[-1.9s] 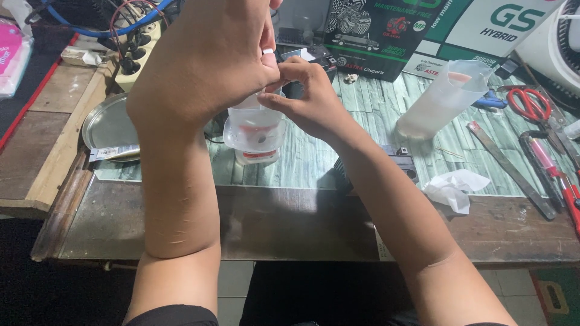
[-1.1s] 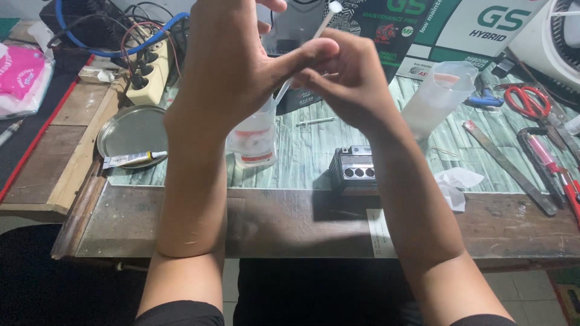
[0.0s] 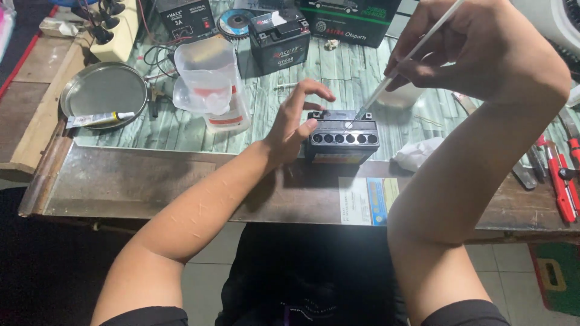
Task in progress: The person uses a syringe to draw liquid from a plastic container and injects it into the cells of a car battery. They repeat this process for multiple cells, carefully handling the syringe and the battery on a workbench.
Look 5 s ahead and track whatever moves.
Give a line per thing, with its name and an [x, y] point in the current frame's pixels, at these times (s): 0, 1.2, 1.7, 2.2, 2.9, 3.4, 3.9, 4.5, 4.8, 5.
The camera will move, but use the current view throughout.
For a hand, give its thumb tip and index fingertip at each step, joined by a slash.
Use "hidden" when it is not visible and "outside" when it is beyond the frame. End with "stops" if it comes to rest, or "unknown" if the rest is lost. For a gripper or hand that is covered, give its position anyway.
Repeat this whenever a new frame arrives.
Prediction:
thin clear syringe with white plunger: [405, 59] [350, 98] [353, 102] [351, 99] [351, 95] [347, 97] [348, 98] [345, 89] [343, 92] [343, 95]
left hand: [314, 120]/[329, 99] [323, 118]/[334, 103] [332, 129]/[335, 108] [332, 127]/[332, 106] [335, 130]/[334, 108] [335, 133]/[335, 110] [338, 128]/[346, 98] [340, 126]/[342, 121] [336, 123]/[339, 126] [337, 123]/[338, 127]
right hand: [400, 73]/[400, 66] [345, 108]/[344, 89] unknown

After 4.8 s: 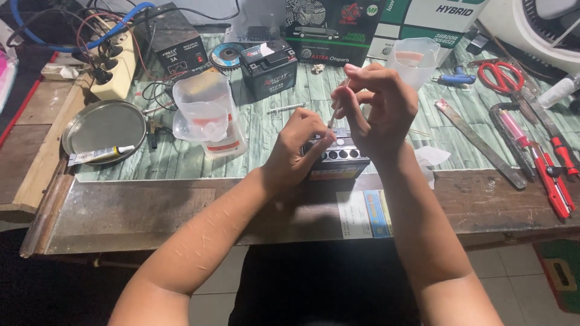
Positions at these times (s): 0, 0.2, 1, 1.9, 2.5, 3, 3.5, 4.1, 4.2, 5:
thin clear syringe with white plunger: [337, 109] [337, 112] [334, 120] [326, 124] [321, 95] [208, 41] [204, 76] [201, 83] [198, 82] [189, 91]
left hand: [333, 138]/[335, 141] [334, 138]/[335, 141] [332, 137]/[332, 144] [334, 139]/[333, 143] [327, 113]/[324, 110] [216, 50]/[205, 17] [211, 84]/[203, 66] [205, 88]/[207, 83] [200, 89]/[206, 83] [188, 91]/[185, 90]
right hand: [341, 88]/[345, 71] [342, 89]/[345, 72] [331, 102]/[337, 88] [320, 123]/[331, 122] [313, 81]/[324, 81] [201, 7]/[211, 13] [195, 69]/[209, 68] [202, 81]/[206, 81] [200, 81]/[208, 82] [202, 101]/[194, 83]

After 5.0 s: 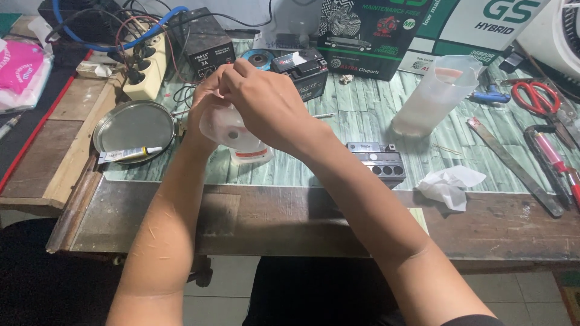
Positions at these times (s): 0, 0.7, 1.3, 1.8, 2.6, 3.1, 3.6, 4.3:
thin clear syringe with white plunger: [227, 100] [231, 102] [230, 97] [232, 94] [232, 91] [234, 89] [238, 92] [256, 92]
left hand: [228, 99]/[223, 98] [227, 101]/[235, 102] [226, 101]/[228, 104] [228, 102]/[232, 103] [228, 101]/[233, 104] [234, 101]/[233, 104] [238, 105]/[237, 101] [266, 99]/[254, 94]
right hand: [237, 109]/[232, 91] [227, 82]/[234, 87] [234, 80]/[242, 69] [233, 69]/[250, 64] [236, 60]/[256, 55] [232, 66]/[257, 60] [236, 71]/[253, 65] [249, 71]/[276, 63]

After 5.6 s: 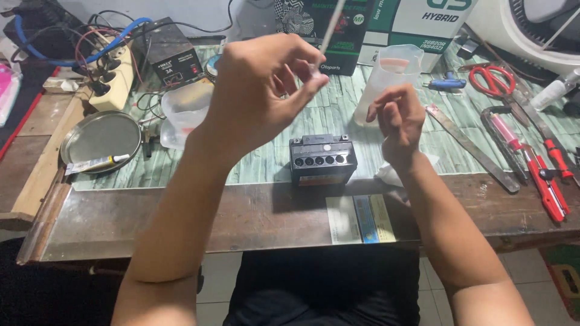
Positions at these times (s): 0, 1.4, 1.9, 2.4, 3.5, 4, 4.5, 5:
thin clear syringe with white plunger: [322, 54] [388, 104] [382, 109] [384, 110] [340, 119] [342, 129] [345, 129] [347, 127]
left hand: [328, 78]/[320, 66] [294, 47]/[283, 31] [303, 55]/[280, 58] [313, 66]/[300, 62] [362, 74]/[388, 66] [361, 78]/[370, 97] [364, 84]/[378, 87] [361, 94]/[377, 92]
right hand: [390, 104]/[379, 102] [365, 118]/[373, 118] [361, 126]/[368, 126] [362, 129]/[369, 126] [331, 142]/[338, 142] [335, 143]/[336, 140] [337, 143]/[343, 144] [339, 142]/[342, 136]

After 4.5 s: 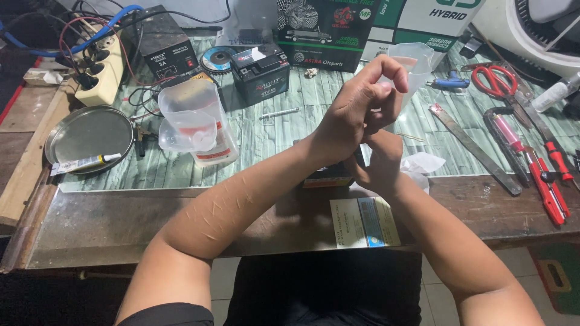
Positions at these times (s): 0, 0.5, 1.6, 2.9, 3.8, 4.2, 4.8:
thin clear syringe with white plunger: [359, 132] [361, 131] [359, 134] [366, 129] [196, 45] [196, 71] [202, 85]
left hand: [387, 87]/[401, 91] [385, 98]/[401, 96] [382, 111]/[390, 111] [377, 135]/[385, 117] [200, 17]/[192, 15] [180, 61]/[191, 65] [186, 90]/[196, 81]
right hand: [347, 146]/[353, 147] [348, 144]/[352, 138] [344, 145]/[351, 143] [351, 143]/[355, 141] [205, 67]/[208, 71] [192, 78]/[199, 67] [198, 93]/[211, 88]

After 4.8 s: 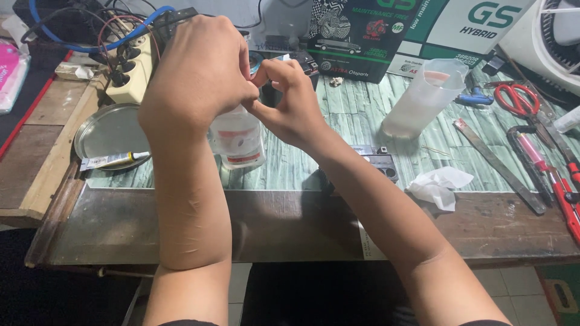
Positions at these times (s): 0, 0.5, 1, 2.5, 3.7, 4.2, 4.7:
thin clear syringe with white plunger: [249, 91] [249, 93] [249, 91] [252, 60] [340, 49] [405, 106] [391, 114]
left hand: [233, 95]/[243, 86] [237, 92]/[244, 84] [240, 82]/[241, 80] [260, 19]/[246, 20] unknown
right hand: [244, 98]/[257, 94] [241, 96]/[265, 98] [237, 100]/[258, 99] [251, 78]/[257, 77] [360, 20]/[363, 17] [399, 113]/[402, 109] [384, 128]/[390, 120]

